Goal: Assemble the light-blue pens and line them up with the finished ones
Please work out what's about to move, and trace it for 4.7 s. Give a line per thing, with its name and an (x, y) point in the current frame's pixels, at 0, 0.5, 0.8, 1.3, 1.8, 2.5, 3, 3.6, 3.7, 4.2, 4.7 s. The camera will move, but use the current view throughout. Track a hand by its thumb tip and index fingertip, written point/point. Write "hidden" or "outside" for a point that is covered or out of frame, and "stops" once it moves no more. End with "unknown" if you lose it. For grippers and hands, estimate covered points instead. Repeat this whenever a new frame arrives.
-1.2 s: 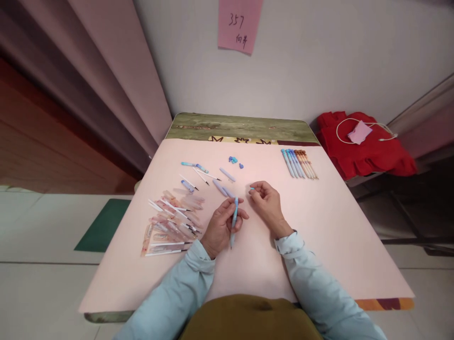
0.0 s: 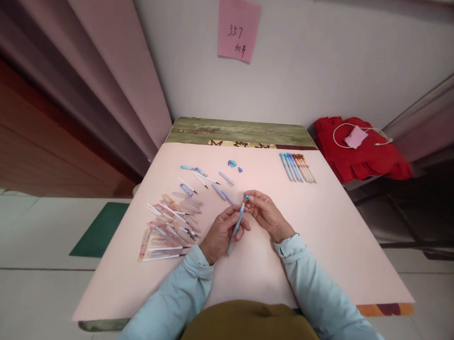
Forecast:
light-blue pen: (236, 230) (236, 231) (236, 230) (234, 232) (234, 234) (241, 241) (217, 222) stops
small turquoise pen end ring: (246, 198) (243, 205) (243, 204) (241, 209) (240, 213) (251, 224) (212, 199) stops
lavender pen barrel: (219, 191) (219, 191) (219, 191) (219, 191) (219, 191) (219, 191) (202, 199) stops
left hand: (241, 212)/(246, 210) (242, 213)/(247, 213) (236, 209)/(246, 215) (238, 211)/(245, 218) (237, 210)/(245, 218) (247, 221)/(252, 233) (212, 199)/(220, 198) (213, 199)/(220, 196) (213, 199)/(220, 197) (210, 198)/(219, 196) (208, 197)/(218, 197)
right hand: (249, 198)/(245, 195) (245, 206)/(242, 203) (243, 208)/(240, 208) (243, 207)/(238, 209) (241, 212)/(240, 213) (237, 205)/(239, 203) (241, 203)/(242, 205) (240, 204)/(242, 205) (240, 204)/(242, 205) (242, 203)/(242, 201) (238, 209)/(240, 214)

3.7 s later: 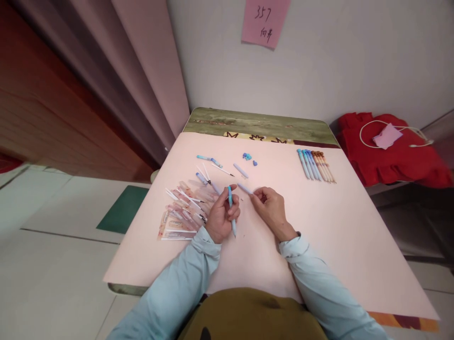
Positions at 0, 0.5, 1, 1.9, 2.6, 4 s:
light-blue pen: (232, 211) (231, 209) (231, 209) (233, 201) stops
small turquoise pen end ring: (229, 188) (227, 186) (227, 187) (226, 183) (227, 184) (233, 178)
right hand: (254, 196)/(255, 197) (255, 195)/(255, 193) (252, 200)/(254, 205) (236, 216)/(242, 221) (236, 218)/(240, 221) (266, 177)/(265, 180)

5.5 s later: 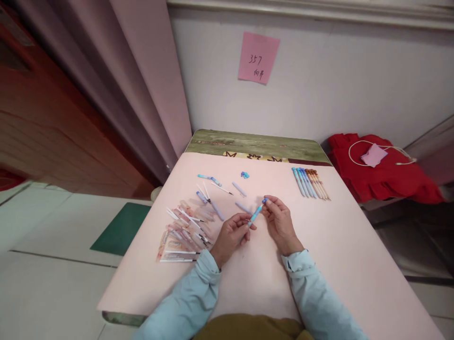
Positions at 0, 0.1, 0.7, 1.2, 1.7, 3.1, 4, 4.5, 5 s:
light-blue pen: (253, 218) (254, 219) (242, 221) (249, 228) (244, 239) (246, 234) (242, 232) (237, 230) (237, 230)
small turquoise pen end ring: (260, 207) (261, 208) (246, 202) (254, 207) hidden (246, 211) (245, 209) (238, 206) (234, 207)
purple-blue pen topper: (265, 200) (267, 201) (257, 206) (258, 206) (259, 207) (259, 206) (261, 205) (248, 194) (248, 194)
left hand: (252, 226)/(253, 218) (252, 226)/(253, 218) (245, 222)/(245, 213) (252, 227)/(255, 218) (247, 219)/(250, 228) (248, 223)/(250, 216) (245, 222)/(245, 208) (239, 219)/(243, 209) (236, 216)/(242, 209)
right hand: (268, 201)/(267, 197) (270, 201)/(268, 198) (261, 208)/(260, 205) (259, 207)/(254, 208) (250, 215)/(248, 219) (261, 207)/(259, 204) (262, 205)/(261, 202) (251, 187)/(252, 191) (245, 176)/(248, 177)

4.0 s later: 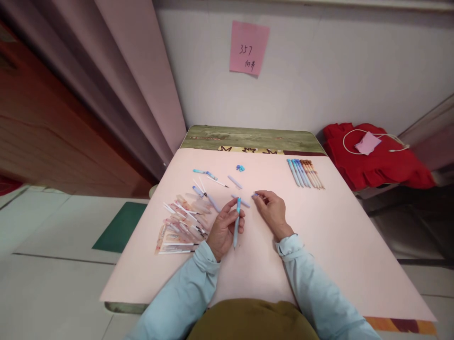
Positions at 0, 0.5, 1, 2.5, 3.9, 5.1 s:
light-blue pen: (237, 222) (232, 220) (231, 220) (238, 224) (233, 213) (288, 168)
small turquoise pen end ring: (239, 200) (232, 197) (228, 198) hidden hidden hidden
purple-blue pen topper: (255, 195) (243, 186) stops
turquoise pen topper: (242, 169) (242, 169) (240, 169) (242, 198) (227, 191) (286, 159)
left hand: (239, 212)/(239, 200) (233, 209)/(237, 200) (230, 207)/(237, 200) (240, 209)/(249, 209) (230, 203)/(236, 202) (243, 210)/(250, 210)
right hand: (256, 196)/(256, 193) (246, 180)/(247, 183) (240, 169)/(243, 170) (245, 195)/(242, 194) (240, 232)/(239, 231) (294, 178)/(294, 178)

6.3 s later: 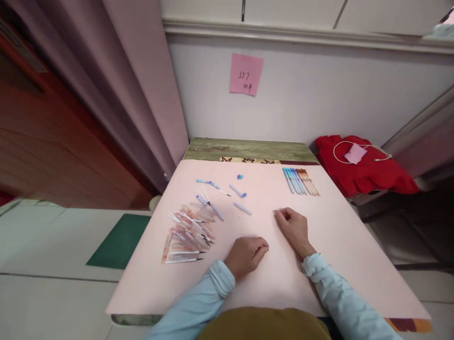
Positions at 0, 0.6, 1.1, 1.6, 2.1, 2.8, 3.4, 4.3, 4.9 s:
lavender pen barrel: (242, 209) (242, 209) (242, 209) (242, 209) (242, 209) (242, 209) (241, 208) (251, 205) (251, 205)
white pen refill with black tip: (221, 192) (221, 192) (221, 192) (221, 192) (221, 192) (221, 192) (223, 195) (231, 193) (235, 200)
left hand: (267, 249)/(272, 252) (266, 250)/(270, 252) (266, 252)/(268, 252) (266, 249)/(268, 250) (266, 245)/(268, 247) (258, 233)/(259, 236) (226, 194)/(226, 198) (231, 194)/(233, 197) (235, 198)/(235, 202)
right hand: (277, 210)/(278, 216) (278, 210)/(279, 216) (278, 211)/(279, 216) (279, 210)/(279, 214) (280, 207)/(279, 213) (276, 212)/(276, 218) (249, 211)/(250, 209) (257, 209)/(255, 212) (262, 209)/(259, 210)

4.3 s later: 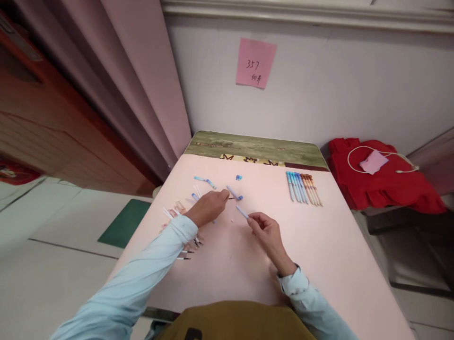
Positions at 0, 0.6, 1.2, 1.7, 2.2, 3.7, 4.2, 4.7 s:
lavender pen barrel: (244, 213) (244, 214) (237, 223) (237, 229) (247, 213) (252, 211) (252, 209) (252, 206)
white pen refill with black tip: (226, 197) (228, 206) (229, 215) hidden hidden hidden hidden hidden
left hand: (225, 199)/(226, 202) (226, 206)/(227, 209) (226, 214)/(227, 219) (224, 217)/(239, 219) (223, 212)/(234, 205) (205, 238)/(208, 240) (192, 213)/(191, 215) (202, 225)/(202, 228)
right hand: (249, 219)/(247, 220) (253, 220)/(251, 220) (243, 230)/(242, 227) (240, 234)/(239, 232) (248, 223)/(248, 223) (225, 219)/(224, 222) (245, 203)/(244, 205) (252, 213)/(251, 216)

